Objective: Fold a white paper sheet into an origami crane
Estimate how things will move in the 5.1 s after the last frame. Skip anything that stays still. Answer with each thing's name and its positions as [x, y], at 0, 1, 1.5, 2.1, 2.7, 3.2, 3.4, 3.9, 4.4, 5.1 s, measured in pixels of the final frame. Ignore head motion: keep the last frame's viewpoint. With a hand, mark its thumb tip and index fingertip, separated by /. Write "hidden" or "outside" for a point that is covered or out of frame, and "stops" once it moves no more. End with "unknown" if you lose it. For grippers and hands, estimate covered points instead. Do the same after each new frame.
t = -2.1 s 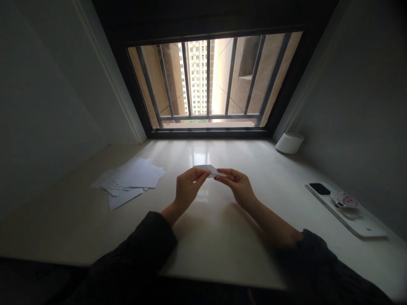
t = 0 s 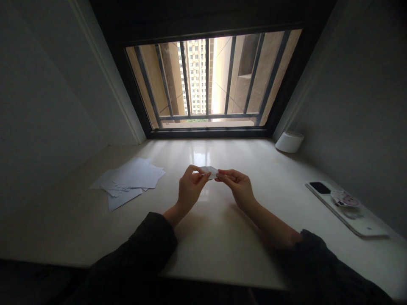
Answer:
left hand: [210, 175]/[204, 174] [208, 172]/[199, 173] [206, 172]/[199, 170] [213, 178]/[204, 170] [215, 180]/[205, 166] [211, 177]/[202, 163] [211, 177]/[202, 164] [212, 178]/[207, 161] [210, 177]/[213, 173] [211, 178]/[211, 174]

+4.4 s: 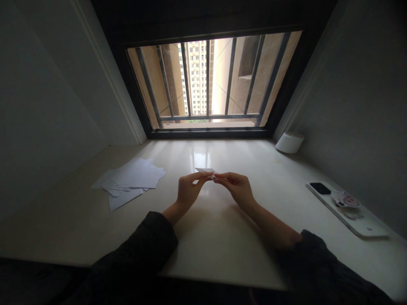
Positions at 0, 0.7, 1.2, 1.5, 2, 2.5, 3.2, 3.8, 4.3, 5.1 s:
folded white origami paper: [206, 171] [207, 171] [207, 171] [207, 171] [208, 169] [207, 170] [208, 169] [208, 168] [211, 170] [215, 172]
left hand: [211, 177]/[213, 174] [211, 179]/[212, 175] [210, 179]/[212, 175] [210, 179]/[211, 175] [209, 177]/[210, 173] [210, 178]/[211, 174] [211, 176]/[211, 171] [211, 175]/[210, 170] [212, 176]/[209, 167] [212, 176]/[208, 164]
right hand: [216, 181]/[215, 176] [217, 181]/[218, 179] [215, 183]/[215, 179] [216, 181]/[218, 178] [217, 180]/[217, 176] [216, 180]/[215, 175] [219, 177]/[218, 174] [219, 177]/[219, 173] [220, 177]/[218, 172] [216, 179]/[219, 167]

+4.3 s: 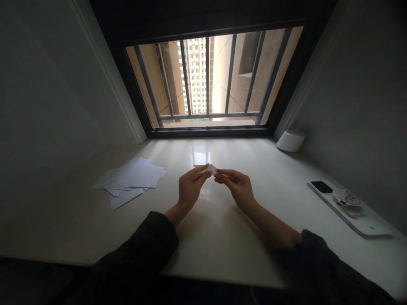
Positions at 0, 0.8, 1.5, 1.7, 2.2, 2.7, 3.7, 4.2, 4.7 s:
folded white origami paper: [211, 169] [214, 171] [207, 169] [207, 173] [210, 174] [215, 174] [219, 172] stops
left hand: [211, 175]/[208, 166] [212, 175]/[208, 163] [203, 170]/[201, 160] [202, 172]/[202, 161] [206, 174]/[208, 163] [210, 174]/[212, 169] [210, 177]/[213, 176] [210, 176]/[211, 174] [206, 172]/[206, 166]
right hand: [219, 176]/[218, 171] [216, 178]/[219, 167] [213, 188]/[211, 166] [214, 183]/[215, 164] [215, 182]/[211, 173] [215, 182]/[214, 166] [217, 178]/[217, 176] [218, 177]/[218, 174] [221, 174]/[220, 172]

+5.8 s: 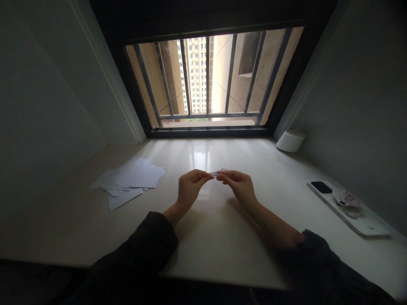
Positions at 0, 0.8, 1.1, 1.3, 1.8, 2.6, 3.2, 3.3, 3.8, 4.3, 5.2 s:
left hand: [212, 178]/[210, 176] [214, 177]/[210, 169] [212, 175]/[210, 168] [212, 176]/[210, 168] [213, 175]/[211, 168] [215, 177]/[211, 167] [215, 177]/[213, 167] [215, 177]/[213, 166] [214, 178]/[211, 166] stops
right hand: [219, 176]/[219, 173] [220, 176]/[221, 172] [220, 177]/[220, 171] [221, 176]/[221, 171] [221, 176]/[221, 171] [221, 176]/[229, 178] [223, 175]/[231, 177] [223, 174]/[232, 176] [224, 173]/[232, 176] [227, 171]/[234, 176] [228, 171]/[230, 175]

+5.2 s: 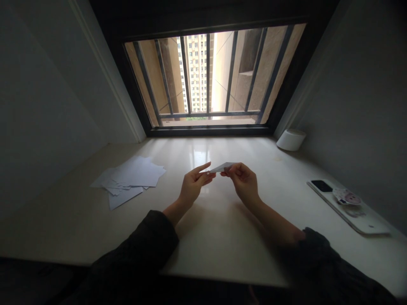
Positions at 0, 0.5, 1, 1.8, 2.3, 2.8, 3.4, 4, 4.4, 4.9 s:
folded white origami paper: [222, 167] [221, 168] [221, 168] [222, 169] [220, 178] [211, 171] stops
left hand: [212, 172]/[210, 163] [212, 174]/[212, 164] [211, 173]/[212, 164] [217, 179]/[217, 182] [219, 179]/[218, 180] [215, 175]/[216, 175] [215, 175]/[217, 175] [216, 177]/[216, 174] stops
right hand: [228, 169]/[230, 173] [227, 168]/[230, 171] [228, 168]/[230, 170] [227, 168]/[232, 171] [222, 175]/[221, 172] [218, 176]/[217, 175] stops

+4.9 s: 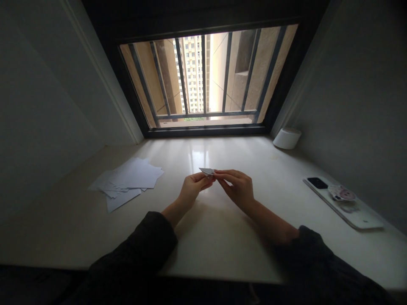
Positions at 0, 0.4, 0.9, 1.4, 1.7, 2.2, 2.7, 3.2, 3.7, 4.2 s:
folded white origami paper: [208, 172] [207, 172] [207, 173] [208, 174] [209, 175] [216, 171] [217, 170] [213, 173] [210, 177] [208, 174]
left hand: [213, 176]/[214, 173] [212, 178]/[210, 166] [212, 178]/[210, 170] [213, 178]/[211, 170] [213, 180]/[211, 169] [214, 181]/[210, 171] [212, 179]/[212, 176] [211, 176]/[209, 169] [212, 176]/[213, 181] [210, 173]/[209, 181]
right hand: [218, 179]/[212, 178] [216, 178]/[212, 176] [216, 177]/[212, 176] [215, 178]/[211, 173] [214, 179]/[212, 177] [216, 176]/[215, 175] [216, 176]/[217, 176] [215, 176]/[213, 173] [214, 179]/[210, 174] [210, 182]/[210, 182]

